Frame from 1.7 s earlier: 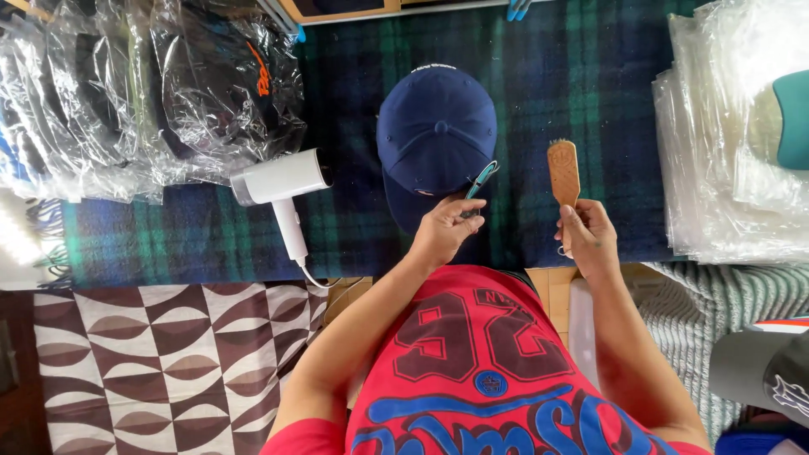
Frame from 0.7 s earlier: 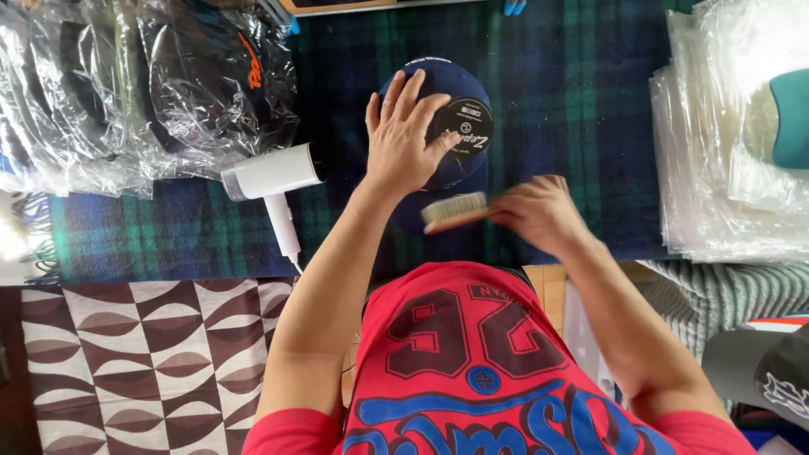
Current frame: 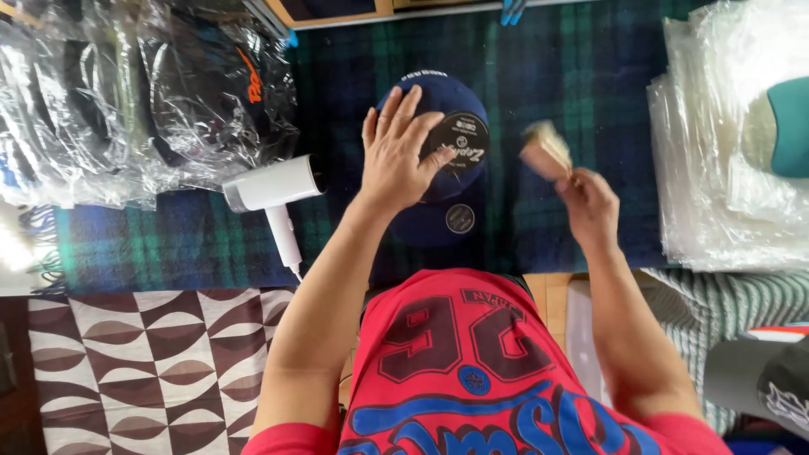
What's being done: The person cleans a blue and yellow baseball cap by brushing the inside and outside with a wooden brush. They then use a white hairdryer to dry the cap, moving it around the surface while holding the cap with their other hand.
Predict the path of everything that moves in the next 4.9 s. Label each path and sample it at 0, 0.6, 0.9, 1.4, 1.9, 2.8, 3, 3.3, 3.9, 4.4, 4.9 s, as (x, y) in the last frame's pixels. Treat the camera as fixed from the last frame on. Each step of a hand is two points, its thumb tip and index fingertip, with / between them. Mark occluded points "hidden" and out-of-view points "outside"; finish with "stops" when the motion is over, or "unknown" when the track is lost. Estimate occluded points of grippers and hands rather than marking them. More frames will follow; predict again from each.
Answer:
wooden brush: (552, 161) (545, 174) (505, 150) (469, 169) (518, 136) (382, 32) (445, 123) (372, 132) (370, 192) (360, 196) (348, 203)
left hand: (452, 150)/(440, 116) (454, 155)/(440, 120) (454, 161)/(437, 138) (466, 218)/(466, 201) (469, 224)/(467, 200) (366, 51)/(364, 45) (413, 160)/(420, 145) (372, 173)/(360, 159) (374, 217)/(370, 209) (361, 227)/(345, 207) (310, 238)/(332, 231)
right hand: (561, 182)/(568, 180) (553, 191)/(557, 188) (515, 169)/(502, 185) (481, 207)/(480, 198) (529, 177)/(520, 176) (516, 174)/(510, 170) (505, 128)/(500, 119) (470, 103)/(469, 83) (471, 87)/(461, 82) stops

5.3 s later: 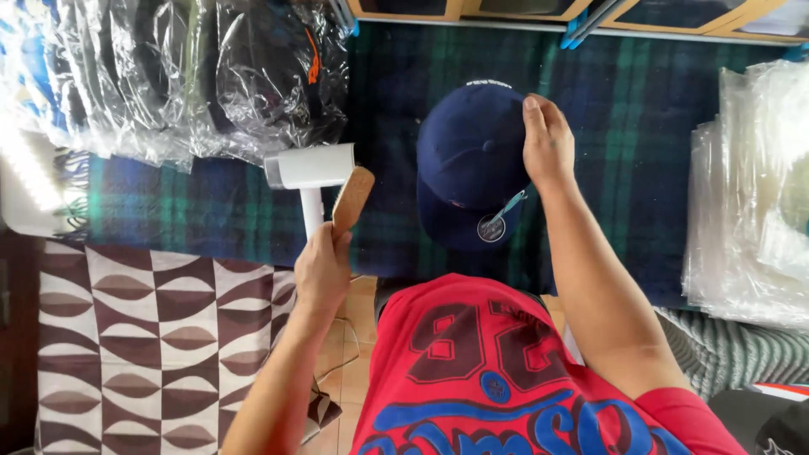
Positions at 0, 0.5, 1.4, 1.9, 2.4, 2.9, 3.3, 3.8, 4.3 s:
wooden brush: (349, 207) (585, 196) (599, 123) (571, 131) (594, 149) (607, 182) (605, 178) (603, 173) (599, 164)
left hand: (347, 234)/(335, 231) (522, 237)/(524, 211) (449, 140)/(439, 107) (443, 139)/(430, 106) (445, 133)/(431, 99) (444, 134)/(429, 101) (457, 93)/(466, 83) (441, 92)/(459, 90) (328, 203)/(307, 199)
right hand: (530, 98)/(527, 100) (531, 200)/(530, 207) (595, 134)/(597, 126) (565, 171)/(562, 148) (582, 190)/(582, 171) (593, 215)/(607, 195) (531, 104)/(523, 83) (496, 78)/(498, 104) (557, 159)/(551, 154)

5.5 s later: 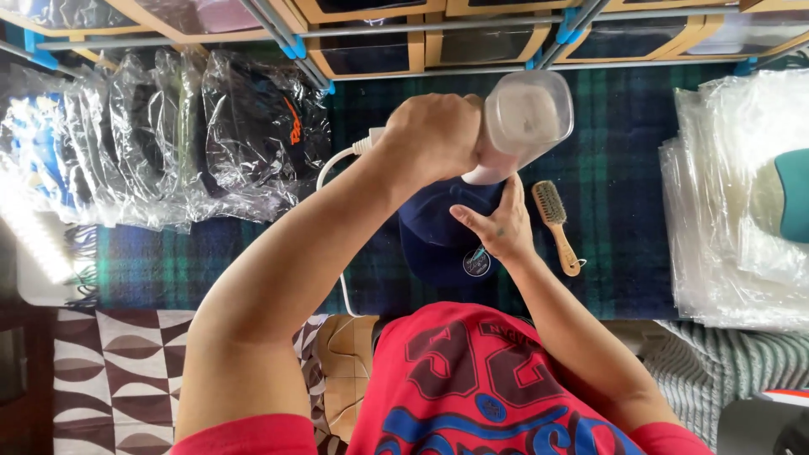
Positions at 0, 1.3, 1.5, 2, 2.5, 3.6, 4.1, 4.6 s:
white hairdryer: (516, 126) (433, 130) (478, 125) (463, 122) (468, 120) (424, 152) (351, 215) (350, 205)
left hand: (468, 157)/(464, 131) (396, 164)/(386, 137) (438, 155)/(427, 129) (420, 144)/(415, 132) (432, 149)/(422, 131) (403, 194)/(384, 170) (364, 239)/(358, 241) (360, 226)/(357, 229)
right hand: (452, 211)/(510, 163) (459, 217)/(501, 169) (453, 216)/(498, 168) (480, 214)/(499, 172) (460, 215)/(494, 172) (488, 152)/(484, 138) (482, 141)/(482, 135) (483, 140)/(482, 135)

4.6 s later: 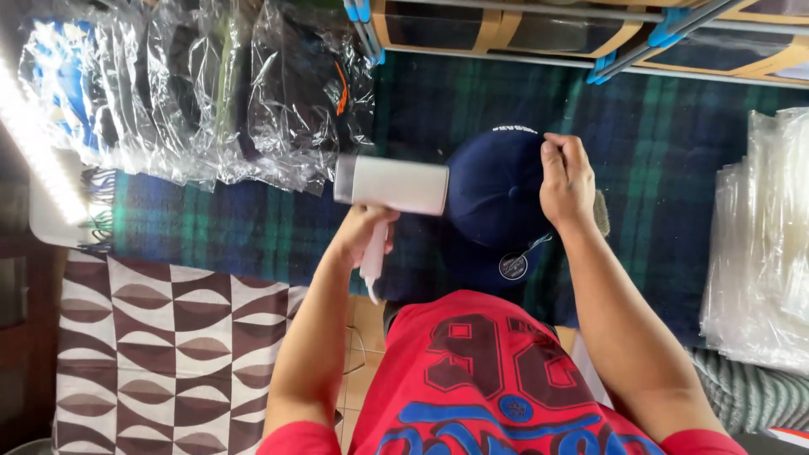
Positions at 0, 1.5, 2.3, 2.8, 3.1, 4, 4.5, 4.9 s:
white hairdryer: (391, 188) (396, 199) (420, 110) (470, 69) (510, 92) (566, 141) (569, 131) (454, 155)
navy blue baseball cap: (498, 202) (503, 205) (497, 199) (495, 197) (498, 203) (490, 221) (493, 210) (506, 203)
left hand: (398, 211)/(392, 213) (403, 224)/(388, 219) (416, 143)/(403, 141) (456, 110)/(436, 107) (488, 126)/(461, 111) (512, 168)/(502, 135) (520, 163)/(504, 125) (434, 190)/(405, 175)
right hand: (550, 140)/(547, 134) (555, 142)/(545, 136) (554, 138)/(547, 129) (554, 140)/(548, 129) (557, 142)/(548, 134) (546, 178)/(549, 181) (568, 157)/(548, 162) (568, 136)/(537, 137)

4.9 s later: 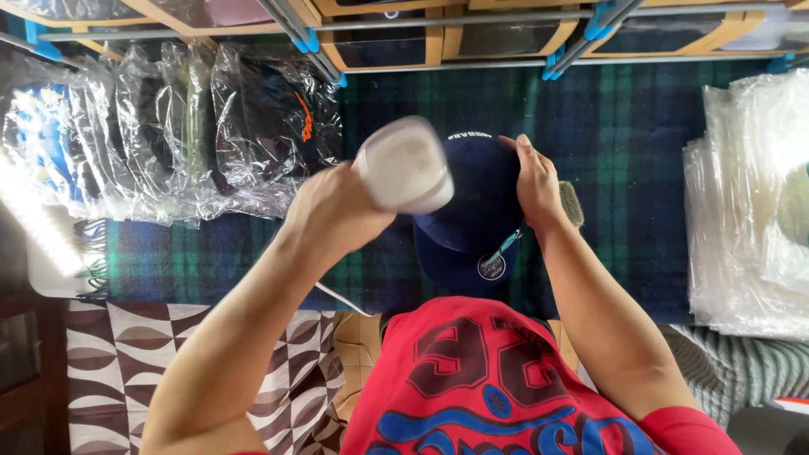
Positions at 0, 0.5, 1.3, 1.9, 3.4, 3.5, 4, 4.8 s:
white hairdryer: (403, 168) (367, 224) (358, 182) (406, 151) (627, 89) (625, 118) (531, 110) (494, 136)
navy blue baseball cap: (470, 206) (463, 209) (464, 206) (471, 208) (471, 208) (469, 210) (471, 213) (476, 222)
left hand: (386, 204)/(362, 192) (378, 247)/(375, 250) (366, 207)/(359, 199) (398, 186)/(368, 173) (441, 139)/(458, 135) (439, 137)/(457, 136) (422, 143)/(419, 130) (438, 180)/(426, 153)
right hand: (517, 135)/(492, 139) (515, 134)/(493, 138) (509, 132)/(488, 136) (531, 151)/(512, 150) (624, 124)/(625, 109) (628, 169)/(628, 162) (533, 153)/(561, 138) (507, 187)/(525, 148)

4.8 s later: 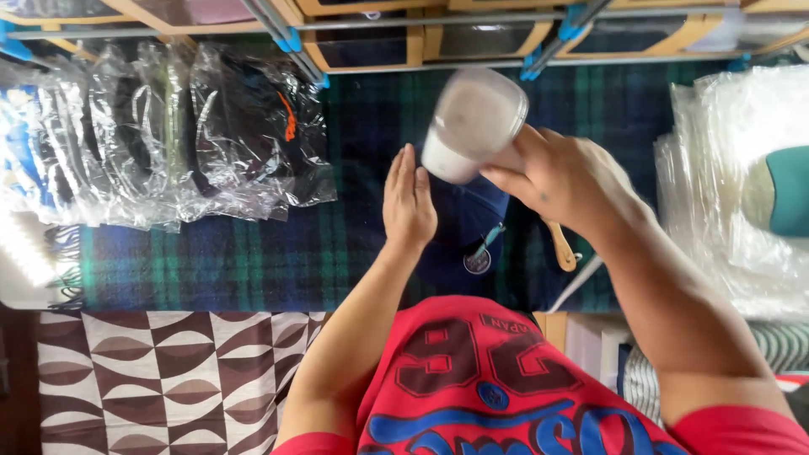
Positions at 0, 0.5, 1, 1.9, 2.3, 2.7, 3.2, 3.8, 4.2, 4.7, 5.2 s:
white hairdryer: (475, 128) (542, 176) (552, 137) (578, 160) (561, 118) (565, 187) (563, 172) (573, 181) (539, 153) (501, 109) (483, 109)
left hand: (421, 174)/(409, 148) (426, 163)/(412, 140) (430, 141)/(428, 128) (434, 142)/(432, 128) (434, 139)/(431, 126) (434, 140)/(433, 125) (435, 140)/(434, 127) (436, 141)/(434, 127) (435, 140)/(438, 125) (425, 131)/(435, 129) (424, 136)/(432, 133)
right hand: (488, 177)/(505, 139) (545, 220)/(571, 202) (564, 147)/(560, 161) (588, 186)/(588, 183) (570, 132)/(562, 149) (570, 207)/(559, 219) (570, 193)/(561, 198) (582, 203)/(572, 207) (540, 199)/(564, 185) (509, 161)/(534, 134) (491, 158)/(518, 134)

